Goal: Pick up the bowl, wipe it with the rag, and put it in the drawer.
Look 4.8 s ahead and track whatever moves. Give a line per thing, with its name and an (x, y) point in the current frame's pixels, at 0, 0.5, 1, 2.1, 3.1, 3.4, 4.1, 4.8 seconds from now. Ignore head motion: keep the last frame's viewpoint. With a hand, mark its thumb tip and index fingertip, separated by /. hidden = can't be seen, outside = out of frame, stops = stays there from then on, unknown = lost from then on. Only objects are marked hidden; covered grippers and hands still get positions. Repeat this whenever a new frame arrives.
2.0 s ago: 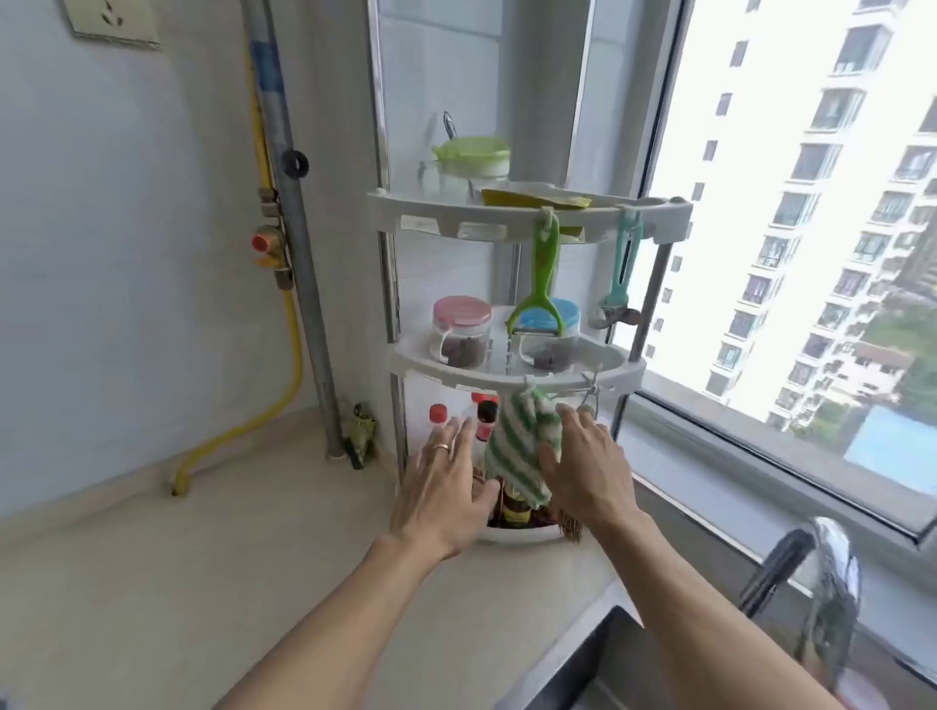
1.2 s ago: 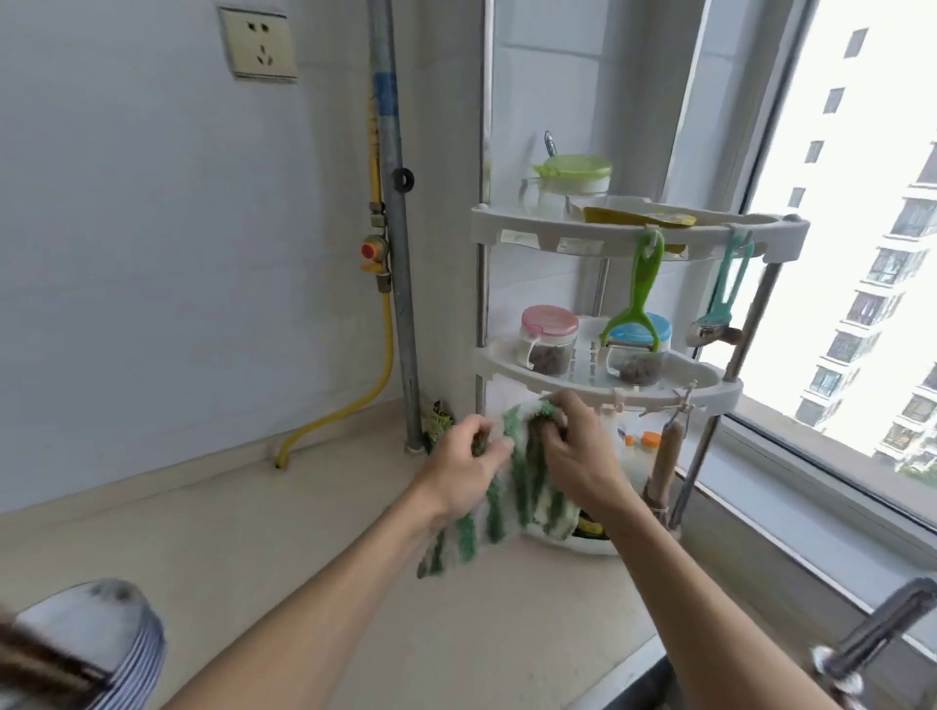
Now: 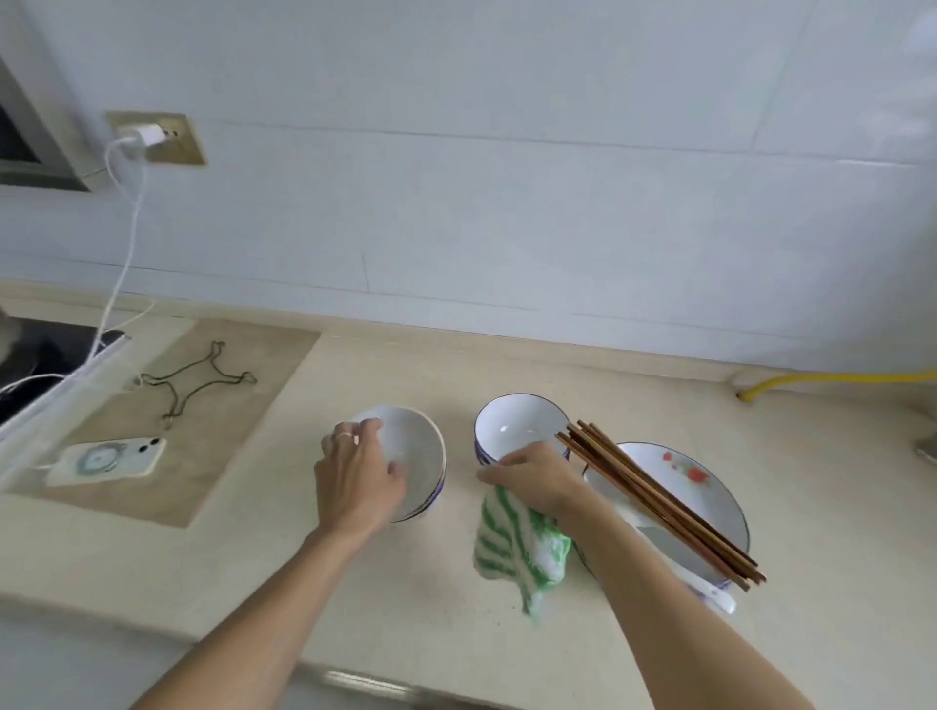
green and white striped rag: (520, 545) (450, 542) (473, 532) hidden outside hidden outside hidden
white bowl with cartoon print: (401, 455) (390, 459) (416, 434) outside hidden hidden hidden hidden
left hand: (389, 459)/(373, 420) (337, 477)/(333, 437) (363, 441)/(352, 388) outside unknown
right hand: (484, 480)/(523, 483) (440, 465)/(452, 467) (472, 457)/(485, 467) unknown

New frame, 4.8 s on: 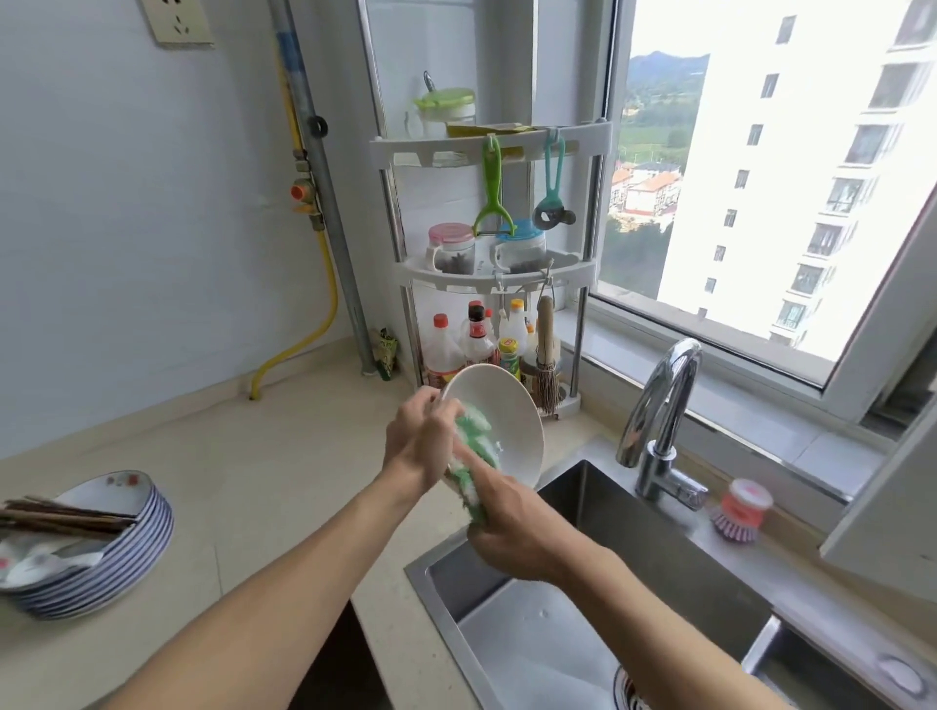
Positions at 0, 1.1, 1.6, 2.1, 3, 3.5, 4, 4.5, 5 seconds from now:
green and white striped rag: (473, 451) (473, 450) (446, 485) (504, 504) (556, 465) (488, 455) (554, 518) (523, 433) (529, 464)
white bowl with cartoon print: (492, 427) (458, 429) (462, 436) (482, 461) (493, 491) (463, 510) (502, 485) (489, 486) (479, 474)
left hand: (459, 404)/(458, 419) (426, 414)/(429, 415) (426, 422)/(430, 431) (480, 524)/(464, 463) (483, 548)/(484, 526) (492, 519)/(486, 507) (514, 521)/(510, 498) (524, 482)/(515, 479) (511, 491)/(499, 472)
right hand: (483, 511)/(450, 421) (479, 512)/(441, 465) (468, 534)/(426, 489) (518, 530)/(509, 511) (537, 492)/(540, 500) (480, 443)/(456, 450) (540, 433)/(494, 453) (499, 440)/(483, 437) (521, 420)/(495, 433)

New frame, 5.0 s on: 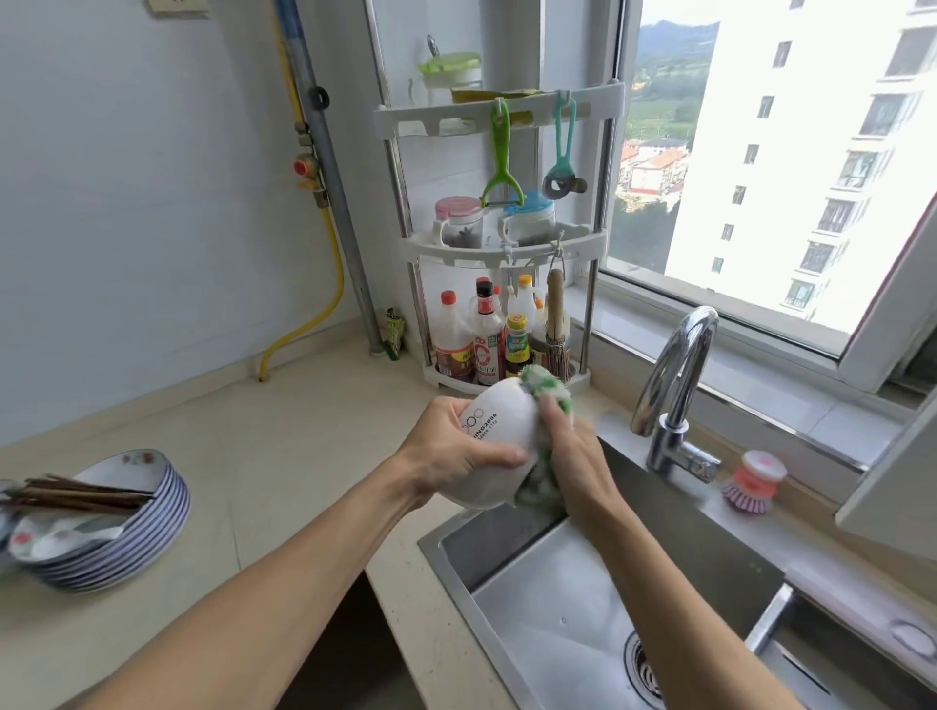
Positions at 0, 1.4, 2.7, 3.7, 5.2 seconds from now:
green and white striped rag: (545, 432) (518, 406) (524, 395) (409, 454) outside
white bowl with cartoon print: (495, 442) (476, 438) (478, 433) (333, 460) outside
left hand: (528, 458)/(515, 440) (512, 450)/(505, 427) (510, 458)/(505, 427) (362, 453)/(353, 424) outside
right hand: (536, 388)/(509, 402) (505, 389)/(489, 388) (507, 383)/(491, 385) (404, 375)/(369, 391) outside

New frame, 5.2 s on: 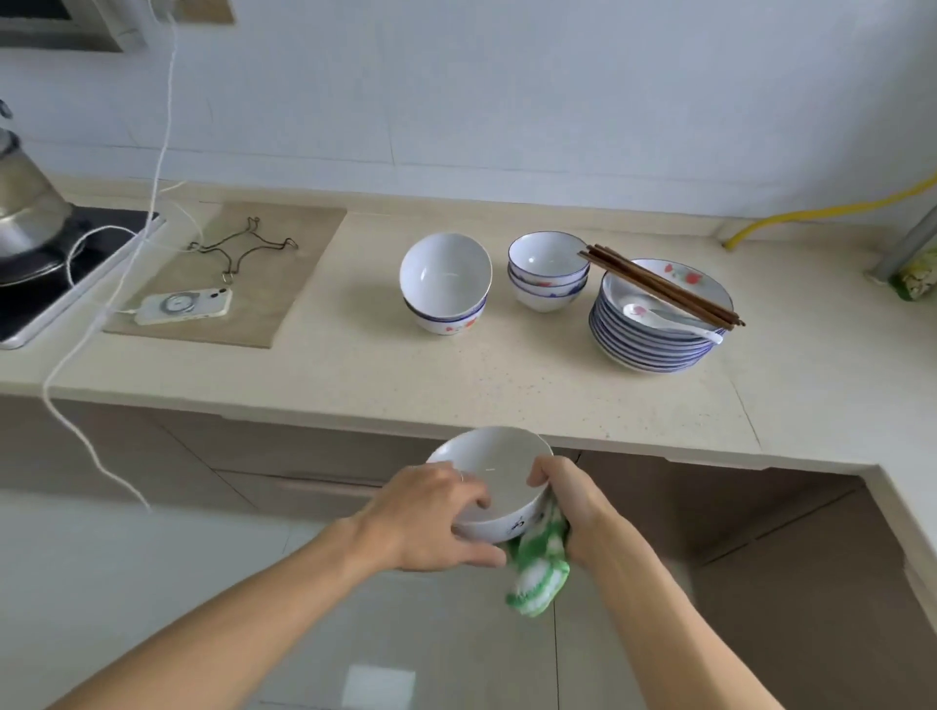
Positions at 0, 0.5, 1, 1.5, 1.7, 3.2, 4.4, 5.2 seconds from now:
green and white striped rag: (540, 564) (419, 560) (406, 571) (398, 657) outside (304, 544) (320, 483) (493, 340)
white bowl with cartoon print: (495, 482) (357, 491) (346, 503) (311, 590) (261, 656) (175, 546) (170, 560) hidden
kitchen drawer with wire dish rack: (384, 457) (384, 457) (382, 456) (381, 472) (381, 491) (402, 552) stops
left hand: (509, 547)/(482, 505) (340, 459)/(338, 435) (344, 430)/(334, 427) (315, 511)/(305, 517) (287, 560)/(291, 522) (227, 530)/(228, 525) (271, 432)/(262, 409) (430, 320)/(399, 250)
right hand: (530, 484)/(522, 484) (413, 499)/(419, 497) (401, 509)/(412, 503) (385, 575)/(395, 566) (360, 621)/(369, 614) (298, 507)/(311, 495) (314, 410)/(326, 422) (466, 286)/(487, 299)

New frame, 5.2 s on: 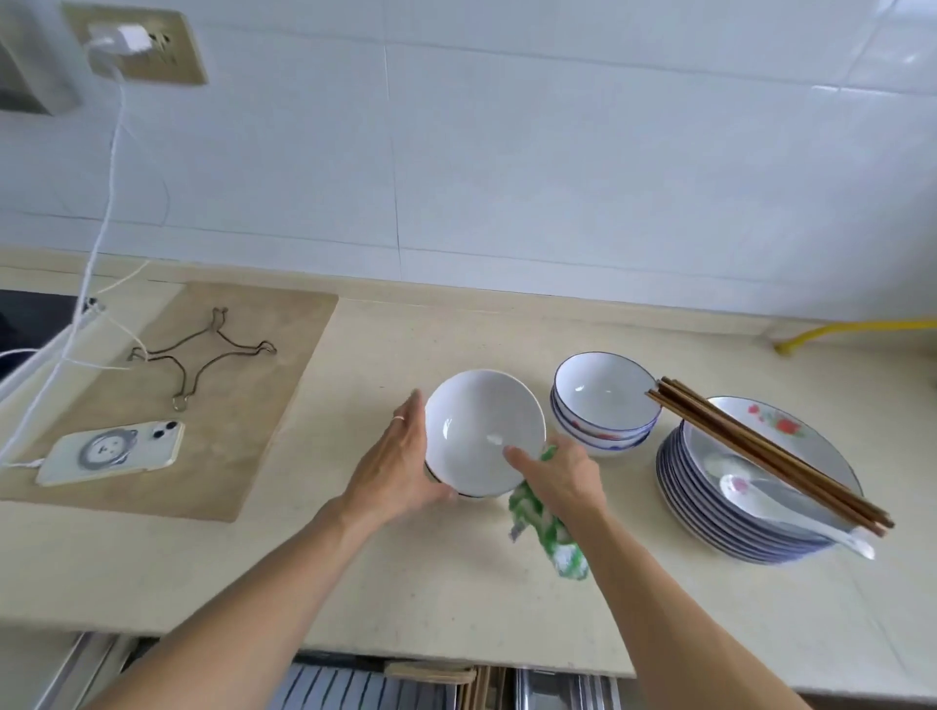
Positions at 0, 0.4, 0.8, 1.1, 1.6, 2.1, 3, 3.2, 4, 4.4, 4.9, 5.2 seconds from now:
green and white striped rag: (548, 527) (561, 513) (570, 508) (642, 539) outside outside outside outside outside outside outside outside
white bowl with cartoon print: (485, 430) (484, 432) (497, 411) (569, 409) outside outside outside outside outside outside outside outside
left hand: (462, 498)/(416, 392) (458, 505)/(438, 403) (484, 456)/(457, 373) (534, 378)/(524, 372) (921, 526)/(887, 524) outside outside outside outside outside outside outside
right hand: (509, 447)/(534, 458) (533, 456)/(533, 456) (541, 447)/(543, 455) (618, 458)/(613, 469) outside outside outside outside outside outside outside outside

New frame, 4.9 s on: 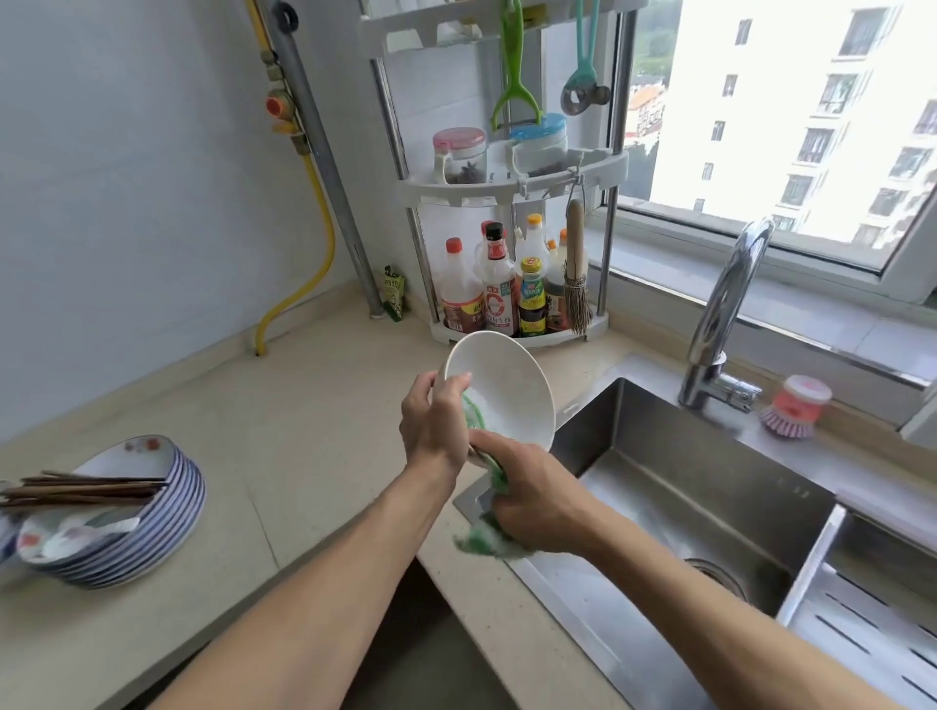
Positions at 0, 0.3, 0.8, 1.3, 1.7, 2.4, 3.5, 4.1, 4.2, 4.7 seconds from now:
green and white striped rag: (486, 483) (498, 552) (499, 426) (492, 491) (496, 472) (529, 408) (568, 452) (607, 489) (604, 440) (574, 496)
white bowl with cartoon print: (501, 395) (503, 404) (515, 386) (505, 395) (505, 403) (515, 401) (544, 414) (555, 430) (557, 444) (541, 465)
left hand: (466, 374)/(465, 392) (464, 367)/(467, 394) (498, 386)/(477, 384) (466, 373)/(467, 377) (468, 383)/(469, 384) (480, 379)/(476, 382) (510, 389)/(514, 398) (543, 481)/(545, 472) (551, 487)/(551, 478) (577, 476)/(572, 462)
right hand: (499, 499)/(446, 444) (494, 496)/(448, 418) (511, 457)/(504, 442) (510, 495)/(444, 435) (525, 499)/(460, 443) (556, 470)/(508, 418) (592, 497)/(537, 467) (588, 478)/(572, 466) (596, 445)/(584, 394) (564, 396)/(542, 383)

